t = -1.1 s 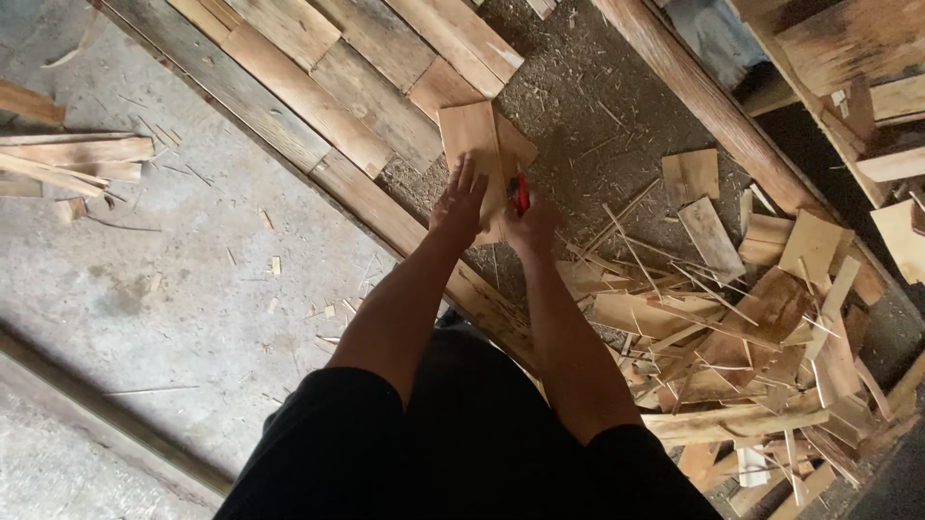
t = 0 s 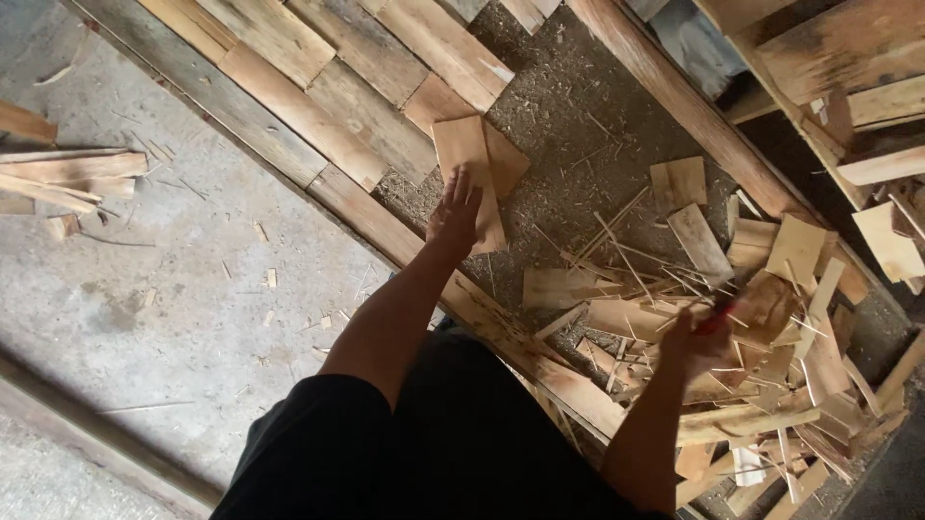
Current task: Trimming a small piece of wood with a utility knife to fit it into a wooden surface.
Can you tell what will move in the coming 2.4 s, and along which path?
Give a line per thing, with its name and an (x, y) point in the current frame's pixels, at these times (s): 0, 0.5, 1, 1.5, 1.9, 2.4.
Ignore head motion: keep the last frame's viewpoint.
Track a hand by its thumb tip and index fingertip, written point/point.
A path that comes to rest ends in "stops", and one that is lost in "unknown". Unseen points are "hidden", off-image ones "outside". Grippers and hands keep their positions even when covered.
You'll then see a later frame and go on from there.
red utility knife: (715, 318) (590, 263) (593, 291) (593, 291) (593, 291) hidden
light rectangular wood veneer piece: (468, 183) (473, 189) (469, 200) (471, 207) (479, 209) (515, 136)
left hand: (483, 244)/(478, 183) (485, 248)/(482, 197) (464, 245)/(452, 236) (469, 249)/(457, 241) (458, 217)/(446, 207) (453, 109)/(446, 90)
right hand: (677, 306)/(692, 307) (583, 272)/(602, 260) (499, 277)/(512, 246) (502, 268)/(504, 265) (533, 251)/(531, 247) (580, 176)/(579, 164)

